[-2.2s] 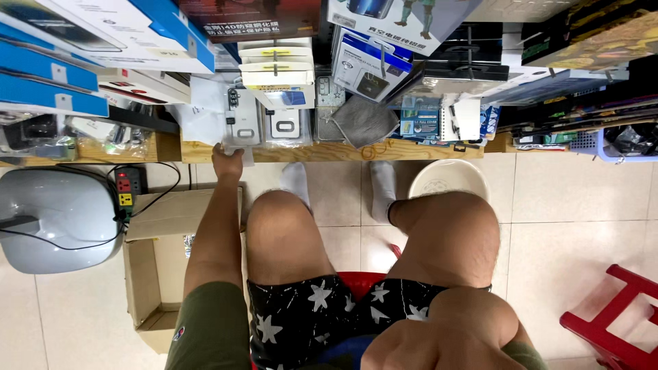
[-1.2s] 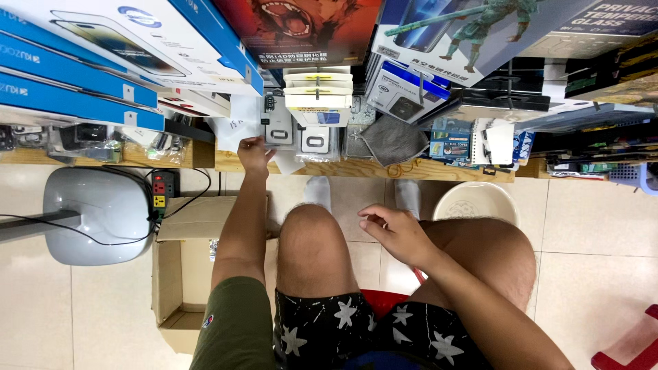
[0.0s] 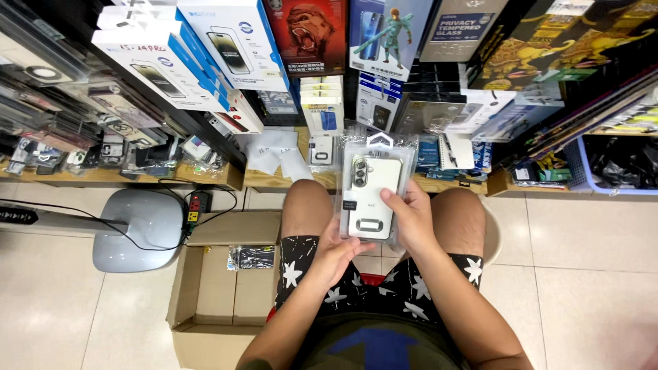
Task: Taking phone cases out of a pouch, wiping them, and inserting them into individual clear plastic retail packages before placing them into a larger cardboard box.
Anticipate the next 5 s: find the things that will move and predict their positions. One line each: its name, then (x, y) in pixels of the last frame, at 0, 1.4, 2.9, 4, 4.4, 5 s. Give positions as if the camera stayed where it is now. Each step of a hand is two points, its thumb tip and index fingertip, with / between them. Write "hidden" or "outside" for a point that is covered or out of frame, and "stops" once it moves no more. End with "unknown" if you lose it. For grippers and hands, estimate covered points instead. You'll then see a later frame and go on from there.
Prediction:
white phone case in clear retail box: (372, 193) (338, 127) (331, 182) (336, 184) (335, 185) (343, 211)
clear plastic sleeve: (374, 189) (298, 263) (305, 261) stops
gray cleaning cloth: (403, 154) hidden (379, 150) (380, 151) (385, 151) (346, 177)
left hand: (358, 240)/(354, 213) (340, 188)/(335, 162) (306, 179)/(339, 164) (313, 181)/(346, 166) (313, 180)/(344, 165) (326, 189)/(349, 185)
right hand: (377, 188)/(381, 179) (305, 253)/(306, 244) (390, 152)/(409, 173) (396, 154)/(403, 158) (393, 146)/(399, 150) (326, 225)/(329, 203)

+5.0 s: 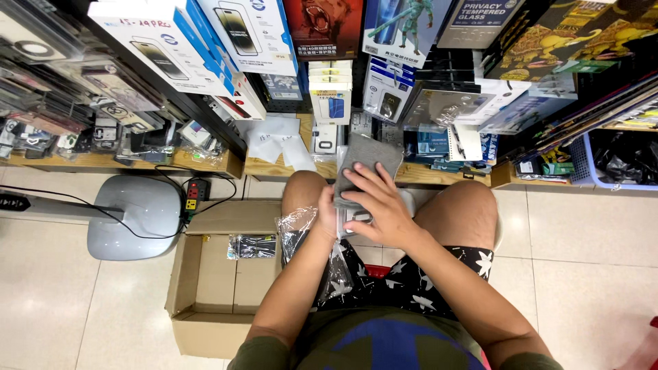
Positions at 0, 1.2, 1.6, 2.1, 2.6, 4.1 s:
white phone case in clear retail box: (355, 200) (354, 181) (362, 186) (357, 191) (351, 180) (364, 186)
gray cleaning cloth: (370, 166) (358, 223) (400, 195) (361, 181) (355, 213) (367, 183)
left hand: (338, 177)/(361, 174) (326, 167)/(363, 155) (354, 181)/(359, 157) (350, 178)/(360, 164) (344, 172)/(346, 157) (342, 168)/(367, 162)
right hand: (344, 216)/(347, 193) (347, 247)/(334, 226) (414, 200)/(412, 170) (350, 200)/(346, 177) (353, 228)/(343, 209) (333, 212)/(338, 173)

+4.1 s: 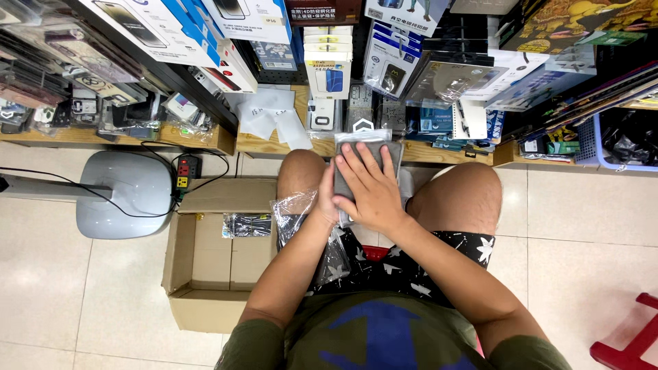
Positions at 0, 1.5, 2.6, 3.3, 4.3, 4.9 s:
white phone case in clear retail box: (364, 173) (358, 179) (360, 189) (346, 170) (358, 185) (347, 170)
gray cleaning cloth: (367, 170) (383, 159) (370, 155) (360, 216) (386, 169) (384, 217)
left hand: (340, 153)/(367, 146) (329, 155)/(367, 159) (329, 158)/(360, 154) (310, 152)/(358, 141) (333, 160)/(356, 153) (315, 154)/(333, 143)
right hand: (331, 200)/(336, 158) (354, 174)/(370, 137) (347, 180)/(343, 144) (347, 240)/(334, 227) (380, 188)/(386, 159) (384, 226)/(383, 203)

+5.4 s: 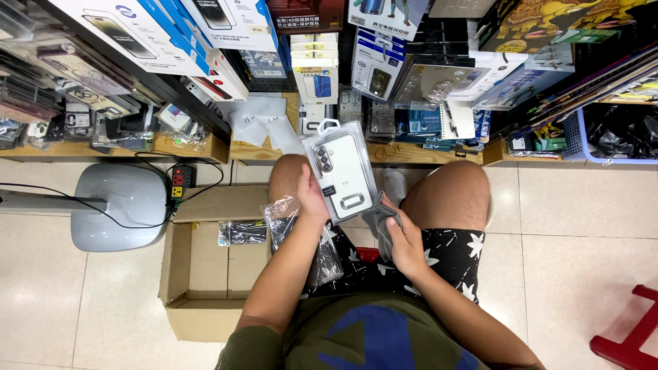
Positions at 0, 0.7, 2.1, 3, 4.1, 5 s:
white phone case in clear retail box: (341, 173) (366, 177) (366, 185) (365, 174) (359, 175) (358, 178)
gray cleaning cloth: (382, 223) (415, 189) (395, 195) (409, 217) (392, 200) (405, 203)
left hand: (309, 162)/(333, 147) (362, 216)/(361, 158) (377, 216)/(363, 161) (375, 198)/(361, 154) (373, 197)/(350, 153) (374, 188)/(345, 143)
right hand: (389, 217)/(383, 201) (434, 185)/(427, 164) (405, 189)/(394, 165) (423, 208)/(416, 184) (393, 215)/(388, 192) (420, 196)/(410, 179)

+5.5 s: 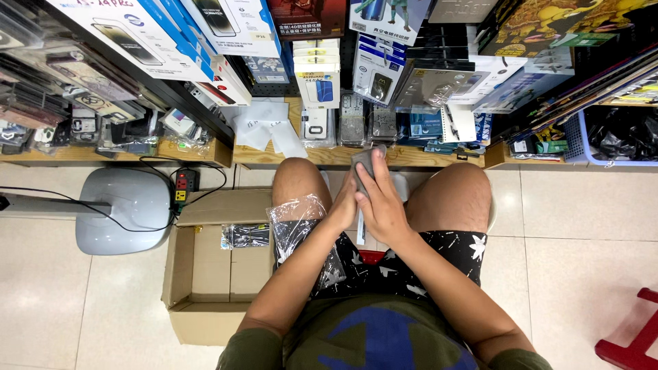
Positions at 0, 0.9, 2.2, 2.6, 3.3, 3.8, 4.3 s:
white phone case in clear retail box: (361, 200) (348, 179) (359, 176) (347, 176) (347, 186) (343, 175) (353, 187)
gray cleaning cloth: (368, 168) (359, 214) (367, 185) (361, 212) (366, 175) (387, 234) (383, 170)
left hand: (356, 176)/(363, 157) (340, 162)/(344, 153) (335, 159)/(361, 160) (315, 157)/(353, 147) (318, 162)/(356, 160) (311, 159)/(339, 151) (326, 160)/(349, 156)
right hand: (359, 191)/(357, 165) (351, 237)/(344, 214) (321, 217)/(329, 176) (353, 237)/(334, 220) (351, 193)/(349, 170) (396, 233)/(386, 219) (385, 179)/(383, 155)

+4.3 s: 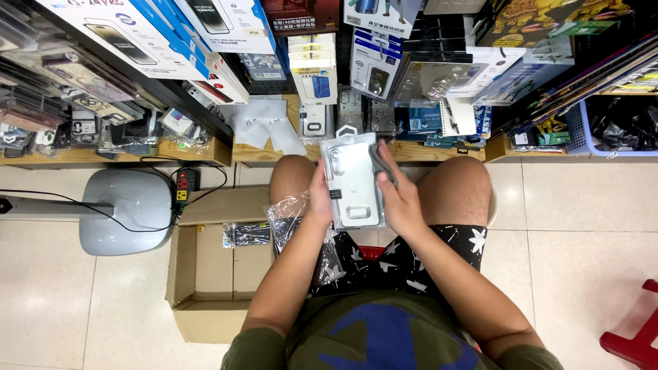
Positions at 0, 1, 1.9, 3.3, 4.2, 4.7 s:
white phone case in clear retail box: (353, 183) (359, 163) (354, 194) (356, 198) (347, 180) (357, 199)
gray cleaning cloth: (381, 164) (401, 200) (399, 188) (353, 170) (354, 226) (351, 160)
left hand: (325, 156)/(348, 152) (327, 156)/(330, 145) (326, 178)/(368, 171) (343, 185)/(350, 147) (313, 160)/(357, 147) (329, 174)/(347, 180)
right hand: (384, 174)/(381, 150) (394, 202)/(399, 186) (417, 169)/(403, 167) (341, 194)/(342, 159) (353, 250)/(344, 216) (332, 183)/(340, 139)

